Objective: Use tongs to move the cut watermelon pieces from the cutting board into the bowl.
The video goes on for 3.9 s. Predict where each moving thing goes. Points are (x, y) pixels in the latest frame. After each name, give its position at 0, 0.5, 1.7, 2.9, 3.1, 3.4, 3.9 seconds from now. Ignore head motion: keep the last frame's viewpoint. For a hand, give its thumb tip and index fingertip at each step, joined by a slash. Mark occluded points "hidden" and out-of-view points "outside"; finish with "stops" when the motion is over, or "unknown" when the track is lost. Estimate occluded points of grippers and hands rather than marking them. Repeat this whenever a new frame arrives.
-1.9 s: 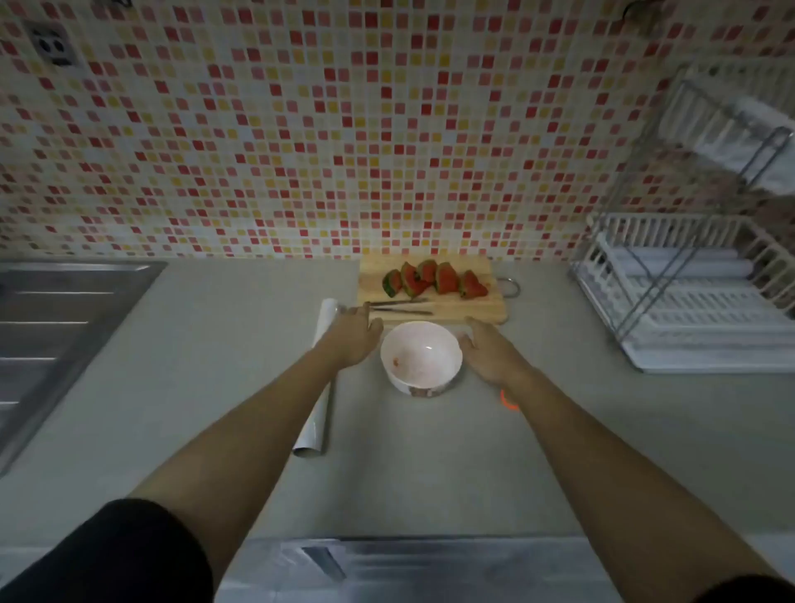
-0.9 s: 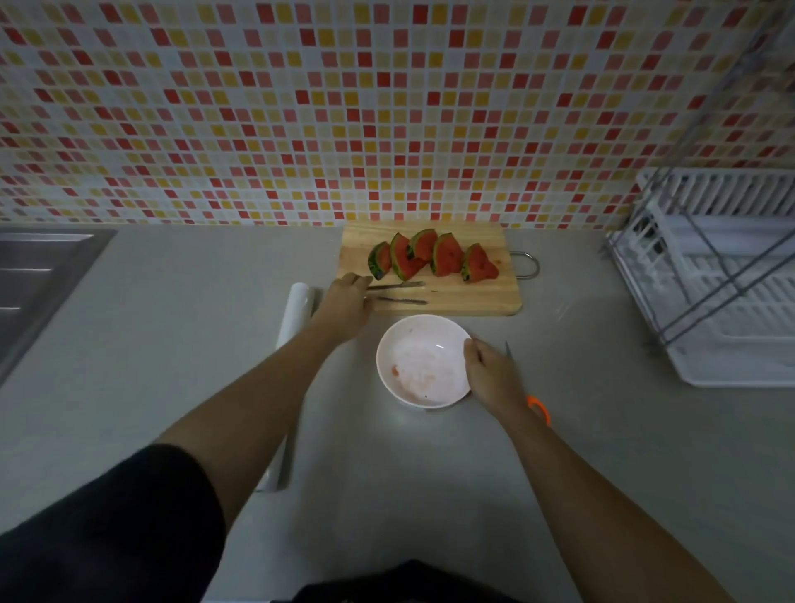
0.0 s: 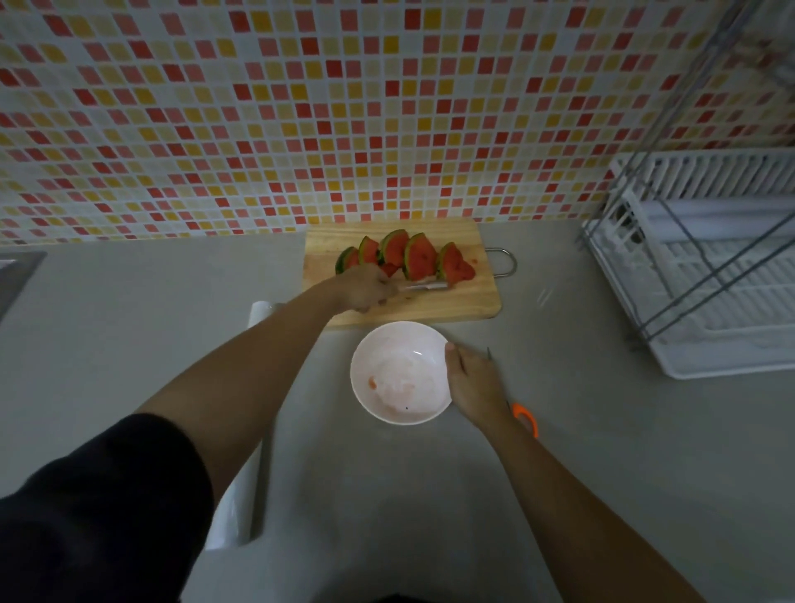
metal tongs: (420, 286) (416, 274) (359, 328) (369, 350) (356, 352) (367, 360) (365, 249)
watermelon slice: (455, 265) (452, 264) (383, 392) (383, 392) (383, 392) (383, 392) hidden
watermelon slice: (420, 257) (420, 257) (420, 257) (428, 353) (410, 363) (414, 373) (409, 374)
left hand: (403, 285)/(389, 301) (392, 280)/(392, 291) (360, 318)/(317, 323) (335, 340)/(339, 350) (326, 336)/(330, 346) (345, 342)/(333, 355) (355, 248)/(339, 273)

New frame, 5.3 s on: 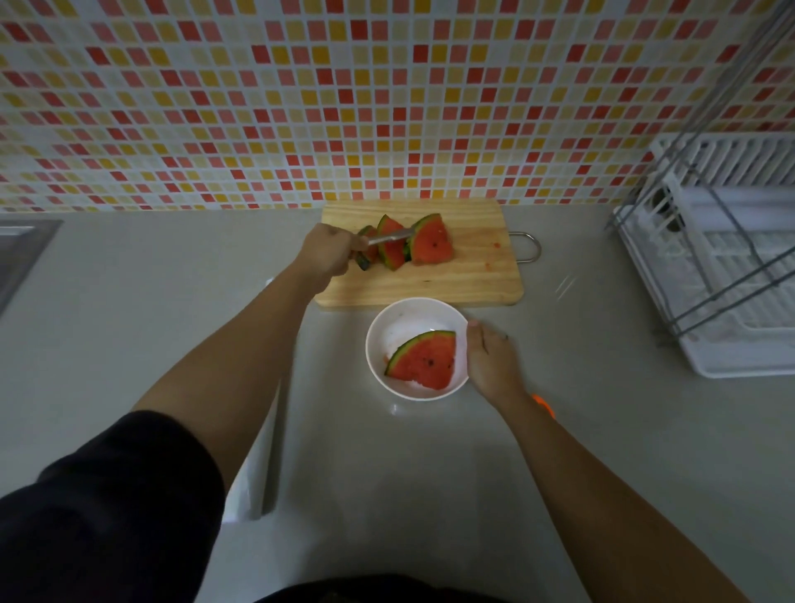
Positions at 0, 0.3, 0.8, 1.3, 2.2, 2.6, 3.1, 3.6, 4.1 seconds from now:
metal tongs: (386, 237) (374, 281) (365, 242) (365, 238) (344, 233) (354, 241) (348, 239) (372, 289) (378, 304)
watermelon slice: (430, 240) (429, 297) (427, 362) (427, 362) hidden hidden hidden hidden hidden
small watermelon slice: (366, 250) (366, 250) (366, 250) (366, 250) (366, 250) (375, 245) (378, 243) (413, 296) (407, 345)
left hand: (362, 246)/(361, 250) (339, 283)/(346, 290) (337, 240)/(334, 255) (344, 244)/(348, 257) (322, 241)/(320, 259) (339, 251)/(340, 258) (332, 245)/(334, 251) (337, 300)/(345, 304) (366, 291)/(358, 298)

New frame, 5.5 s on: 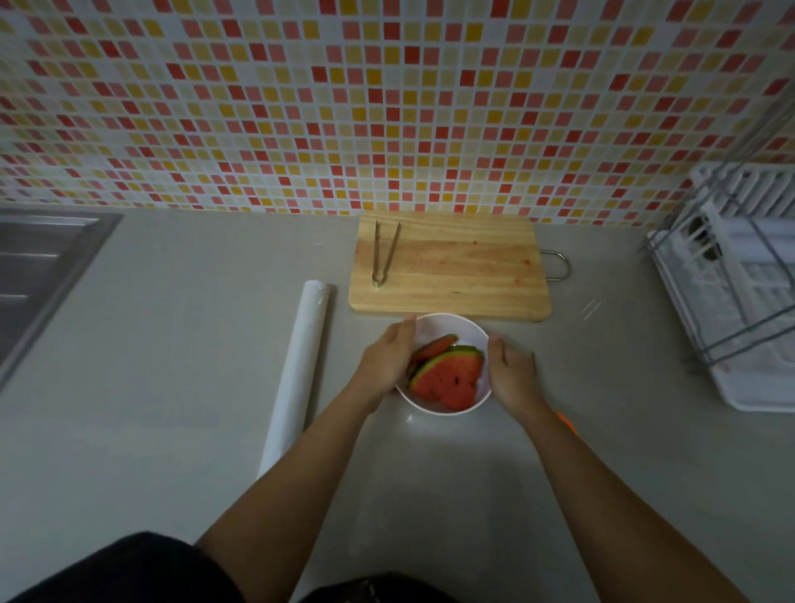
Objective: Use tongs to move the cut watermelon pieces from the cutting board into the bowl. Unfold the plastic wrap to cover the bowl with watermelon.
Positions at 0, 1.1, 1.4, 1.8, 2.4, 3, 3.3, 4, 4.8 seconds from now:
white bowl: (445, 363) (449, 389) stops
roll of plastic wrap: (296, 379) (307, 391) (371, 334) (456, 337) (454, 323) (444, 311) (450, 280) (471, 251) (452, 358)
left hand: (411, 312)/(414, 322) (317, 340)/(300, 353) (385, 283)/(375, 274) (475, 292)/(469, 255) (462, 269)/(459, 241) (445, 256)/(444, 222) (445, 237)/(438, 213) (464, 203)/(457, 180) (450, 282)/(462, 285)
right hand: (495, 336)/(481, 365) (494, 356)/(495, 348) (489, 267)/(476, 271) (518, 195)/(507, 196) (593, 161)/(566, 170) (534, 250)/(521, 253) (489, 308)/(490, 329) (478, 357)/(483, 345) (518, 283)/(498, 318)

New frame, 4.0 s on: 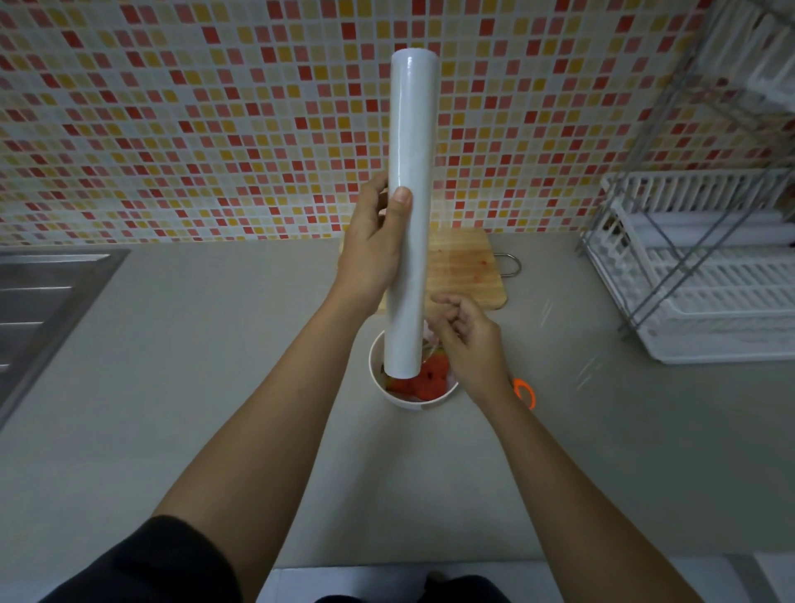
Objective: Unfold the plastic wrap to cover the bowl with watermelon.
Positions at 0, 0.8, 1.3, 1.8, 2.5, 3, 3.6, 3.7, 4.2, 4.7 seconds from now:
roll of plastic wrap: (409, 214) (409, 306) (414, 344) (397, 355) (390, 366) (365, 365) (367, 354) (363, 358) (353, 361) (353, 362)
left hand: (404, 187)/(402, 178) (406, 254)/(416, 259) (412, 303)/(415, 312) (404, 317)/(394, 323) (401, 334)/(381, 341) (378, 331)/(357, 328) (377, 320)/(360, 317) (373, 323)/(358, 320) (345, 333)/(348, 323) (343, 332)/(344, 320)
right hand: (433, 311)/(435, 299) (460, 257)/(448, 285) (486, 299)/(480, 315) (489, 316)/(485, 333) (492, 325)/(492, 342) (474, 325)/(470, 341) (480, 321)/(474, 337) (477, 321)/(473, 337) (466, 329)/(460, 344) (482, 323)/(454, 334)

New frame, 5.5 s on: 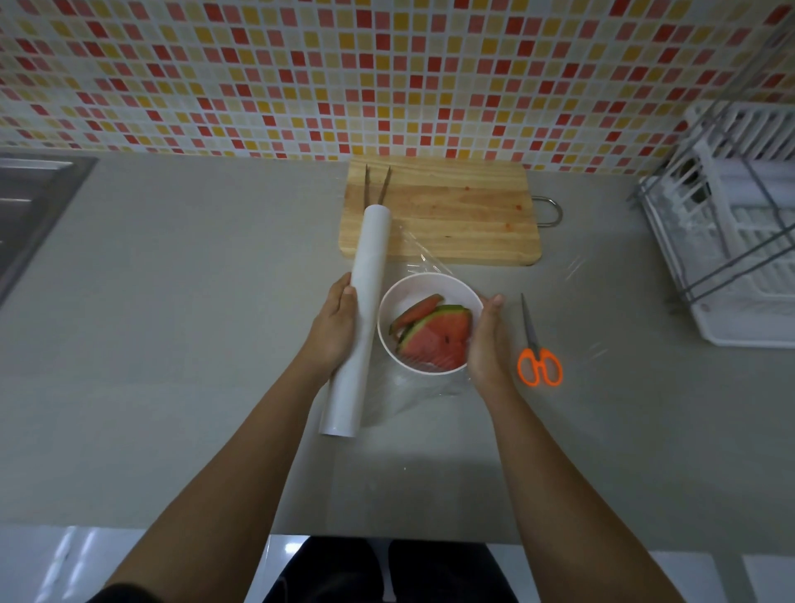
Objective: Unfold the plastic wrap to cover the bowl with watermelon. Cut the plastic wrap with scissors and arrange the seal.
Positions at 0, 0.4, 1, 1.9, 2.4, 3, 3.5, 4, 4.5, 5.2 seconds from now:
white bowl: (430, 323) (429, 324) (447, 312) stops
orange-handled scissors: (535, 352) (535, 352) (535, 352) (535, 352) (535, 352) (526, 347) (401, 399) (358, 524) (351, 523) (359, 475)
left hand: (347, 284)/(353, 271) (373, 310)/(354, 315) (378, 305)/(368, 318) (366, 352)/(367, 371) (365, 353)/(366, 376) (360, 348)/(364, 370) (360, 345)/(366, 365) (362, 346)/(368, 357) stops
right hand: (496, 292)/(457, 302) (485, 300)/(462, 322) (508, 289)/(494, 294) (507, 286)/(494, 299) (542, 321)/(542, 316) (528, 346)/(529, 366) (385, 416)/(397, 393) (351, 493)/(362, 517) (346, 497)/(359, 525) (352, 450)/(358, 471)

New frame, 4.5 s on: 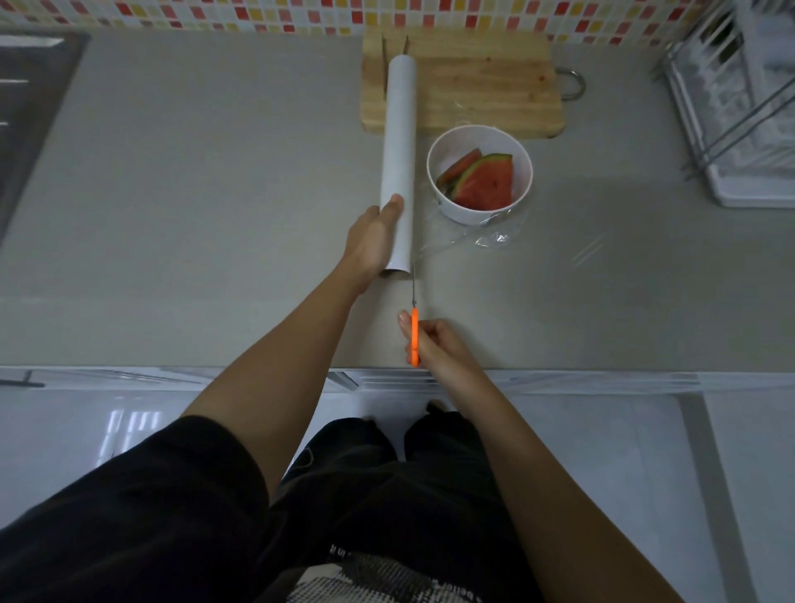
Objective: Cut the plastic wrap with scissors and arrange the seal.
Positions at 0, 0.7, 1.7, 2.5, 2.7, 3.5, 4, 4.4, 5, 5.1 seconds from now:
roll of plastic wrap: (399, 164) (399, 163) (400, 173) (381, 186) (374, 181) (362, 171) (350, 177) (327, 185) (278, 191) (284, 187)
orange-handled scissors: (414, 313) (415, 283) (423, 200) (393, 141) (382, 130) (363, 147) (360, 109) (351, 92) (321, 106) (308, 133)
left hand: (401, 194)/(400, 218) (403, 192)/(404, 219) (396, 209)/(400, 230) (373, 220)/(377, 233) (364, 215)/(371, 229) (350, 198)/(355, 223) (333, 205)/(345, 224) (309, 211)/(322, 233) (267, 215)/(278, 220) (272, 212)/(284, 211)
right hand: (398, 314)/(408, 345) (396, 289)/(403, 303) (407, 225)/(410, 243) (391, 171)/(390, 197) (385, 166)/(383, 198) (370, 192)/(383, 228) (373, 136)/(372, 171) (364, 116)/(362, 154) (340, 143)/(347, 173) (338, 179)/(349, 202)

